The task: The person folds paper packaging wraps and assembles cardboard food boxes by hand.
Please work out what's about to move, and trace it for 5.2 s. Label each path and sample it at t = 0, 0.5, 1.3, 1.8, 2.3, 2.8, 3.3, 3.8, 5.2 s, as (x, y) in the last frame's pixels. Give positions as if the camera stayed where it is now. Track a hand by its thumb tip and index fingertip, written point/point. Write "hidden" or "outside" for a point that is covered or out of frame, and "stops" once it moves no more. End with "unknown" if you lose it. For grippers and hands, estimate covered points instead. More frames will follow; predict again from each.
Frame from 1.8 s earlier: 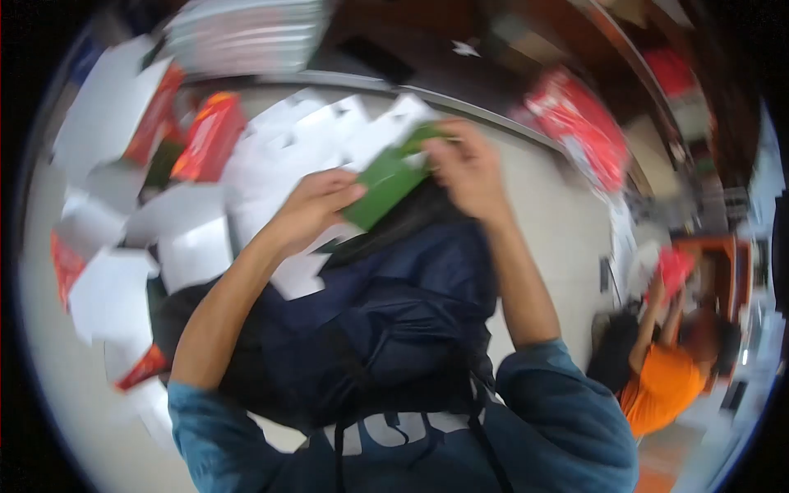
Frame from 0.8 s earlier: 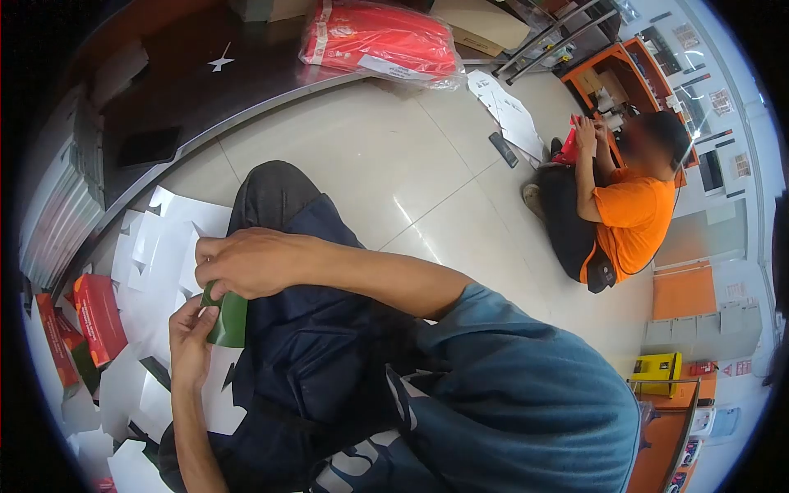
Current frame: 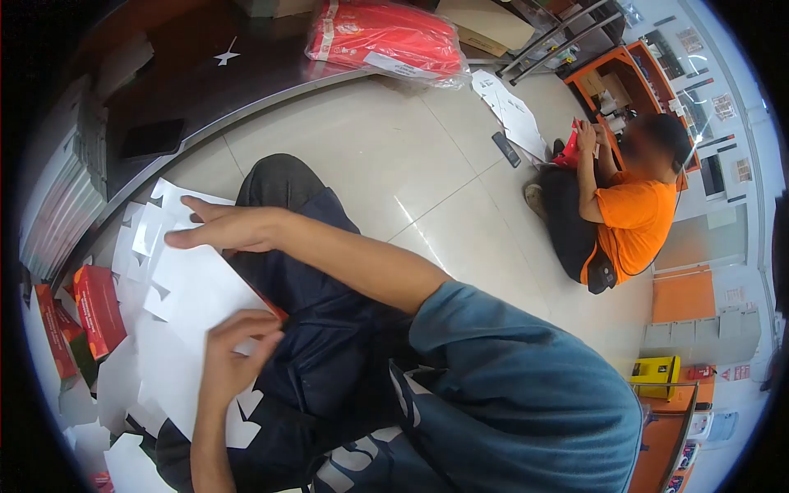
red and green cardboard food box: (207, 302) (133, 330) (125, 299) (136, 303) (182, 291) (154, 306) (151, 298) (137, 270) hidden
left hand: (278, 337)/(274, 326) (98, 311)/(113, 289) (106, 304)/(112, 282) (124, 295)/(130, 276) (153, 296)/(153, 278) (132, 294)/(119, 265) (137, 299)/(122, 268) (160, 335)/(157, 308) unknown
right hand: (173, 256)/(188, 214) (154, 349)/(125, 346) (158, 313)/(133, 282) (179, 346)/(147, 283) (180, 258)/(202, 236) (168, 308)/(164, 281) (170, 298)/(167, 282) (185, 189)/(175, 182) unknown

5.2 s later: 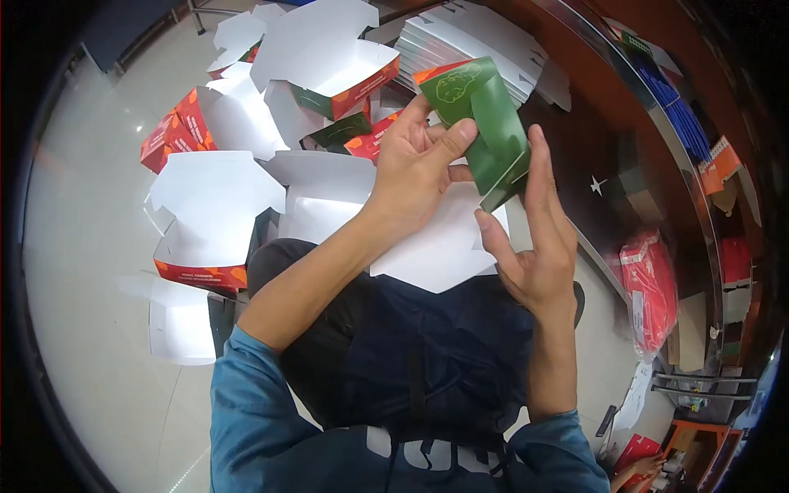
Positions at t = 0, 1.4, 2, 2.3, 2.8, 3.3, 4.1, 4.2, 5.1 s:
red and green cardboard food box: (462, 160) (341, 45) (329, 57) stops
red and green cardboard food box: hidden (449, 221) (506, 233) (506, 260) (495, 255) (493, 253) (473, 199) (469, 198) (466, 186)
left hand: (469, 122)/(469, 91) (310, 70)/(332, 40) (495, 235)/(487, 232) (500, 257)/(496, 260) (495, 260)/(500, 259) (507, 235)/(508, 232) (478, 150)/(490, 140) (477, 145)/(483, 143) (504, 230)/(505, 224)
right hand: (478, 214)/(521, 140) (479, 275)/(478, 262) (574, 228)/(588, 213) (552, 263)/(558, 259) (526, 267)/(527, 259) (526, 236)/(557, 209) (492, 239)/(501, 207) (491, 239)/(497, 206) (517, 231)/(559, 183)

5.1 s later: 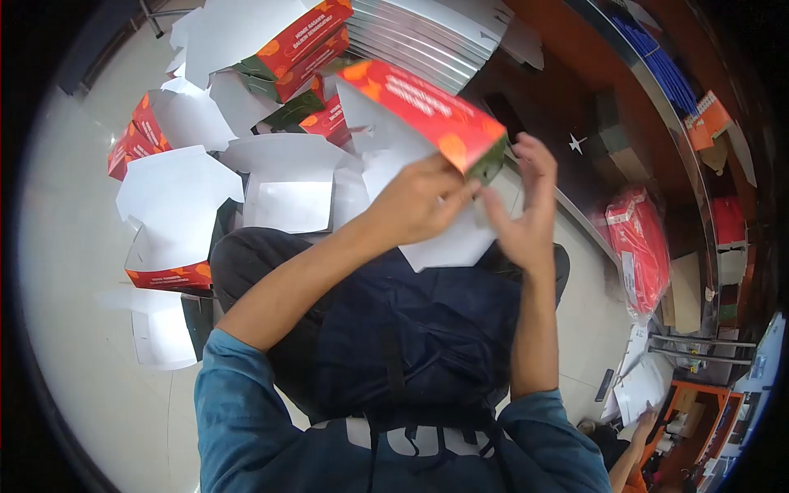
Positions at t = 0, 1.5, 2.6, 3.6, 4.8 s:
red and green cardboard food box: (419, 148) (421, 158) (454, 205) (436, 228) (161, 199)
stack of flat white box blanks: (351, 197) (351, 197) (351, 197) (351, 197) (403, 177)
left hand: (466, 192)/(467, 186) (471, 168)/(469, 144) (442, 201)/(456, 145) (466, 197)/(465, 174) (212, 350)/(196, 336)
right hand: (482, 192)/(524, 136) (465, 210)/(486, 166) (463, 219)/(474, 205) (447, 257)/(440, 236) (446, 198)/(448, 203)

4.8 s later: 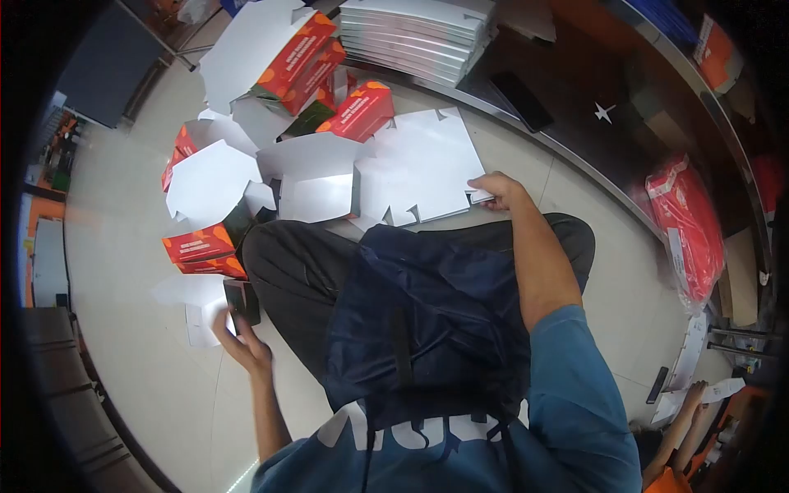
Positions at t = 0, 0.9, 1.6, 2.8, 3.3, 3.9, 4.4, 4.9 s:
stack of flat white box blanks: (422, 166) (390, 238) (527, 296) (519, 186) (502, 199) (505, 197) (502, 201) (502, 207)
left hand: (237, 318)/(225, 307) (305, 383)/(296, 372) (391, 207)/(386, 193) (441, 157)/(426, 123) (437, 165)/(418, 132) (435, 166)/(422, 135) (433, 175)/(418, 149) (438, 177)/(420, 151)
right hand: (467, 183)/(472, 188) (479, 248)/(483, 242) (587, 364)/(586, 335) (573, 240)/(583, 234) (560, 240)/(572, 232) (559, 241)/(571, 232) (552, 252)/(560, 244) (552, 252)/(560, 248)

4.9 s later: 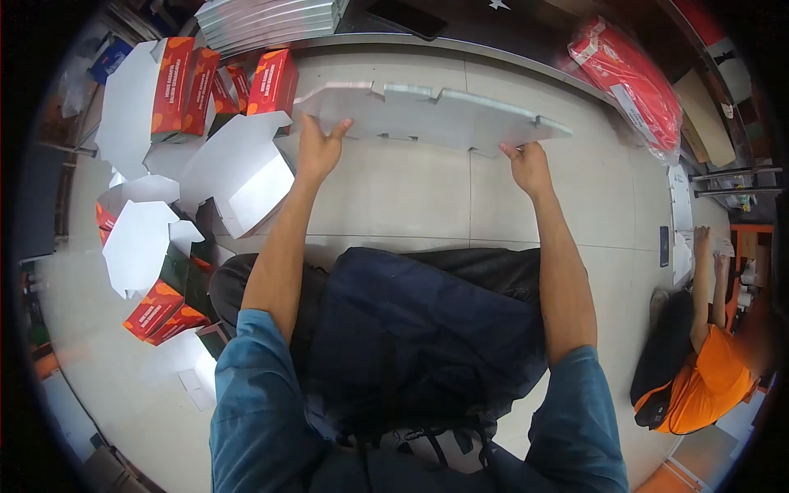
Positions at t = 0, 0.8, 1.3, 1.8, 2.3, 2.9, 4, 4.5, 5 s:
stack of flat white box blanks: (429, 117) (420, 156) (420, 157) (475, 151) stops
thin bunch of white box blanks with printed backs: hidden hidden hidden (418, 154) (417, 137) (408, 166) (385, 190) (398, 169) (372, 182)
left hand: (350, 117)/(321, 101) (363, 155)/(332, 146) (355, 147)/(330, 140) (345, 143)/(331, 147) (340, 131)/(344, 132) (361, 168)/(363, 164) (342, 177)/(338, 185) (341, 173)/(341, 176) (338, 167)/(339, 172)
right hand: (503, 144)/(510, 139) (489, 171)/(496, 176) (491, 165)/(498, 174) (487, 150)/(486, 150) (489, 146)/(490, 147) (470, 164)/(476, 162) (412, 157)/(428, 124) (453, 137)/(448, 122) (352, 175)/(360, 141)

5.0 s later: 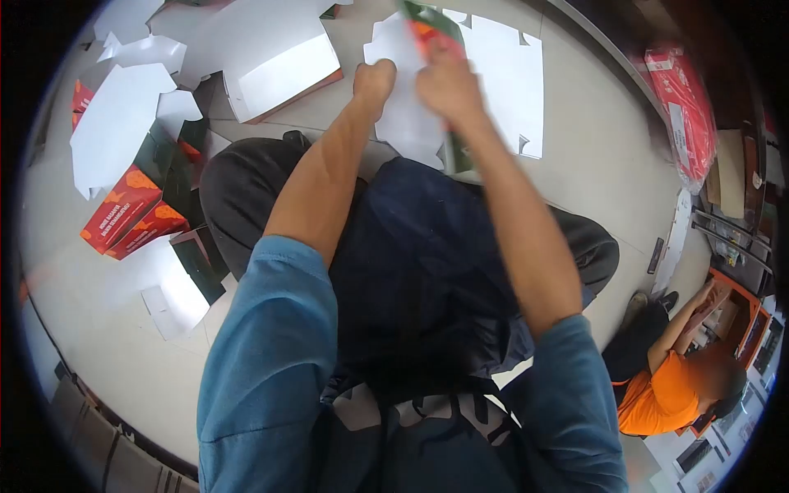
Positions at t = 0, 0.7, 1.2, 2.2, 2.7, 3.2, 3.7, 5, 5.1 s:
thin bunch of white box blanks with printed backs: (425, 92) (415, 103) (449, 87) (453, 86) (458, 75) (451, 73) (453, 68) (468, 52) (464, 55)
left hand: (386, 65)/(381, 73) (398, 73)/(384, 83) (386, 62)/(390, 69) (445, 73)/(441, 43) (463, 135)/(463, 127) (466, 125)/(466, 113) (464, 114)/(468, 88) (481, 103)/(473, 91) (477, 107)/(473, 97)
right hand: (418, 76)/(433, 44) (448, 61)/(453, 70) (525, 58)/(508, 64) (492, 149)/(481, 137) (496, 138)/(486, 124) (492, 133)/(490, 111) (488, 130)/(485, 101) (528, 131)/(523, 118) (525, 129)/(521, 118)

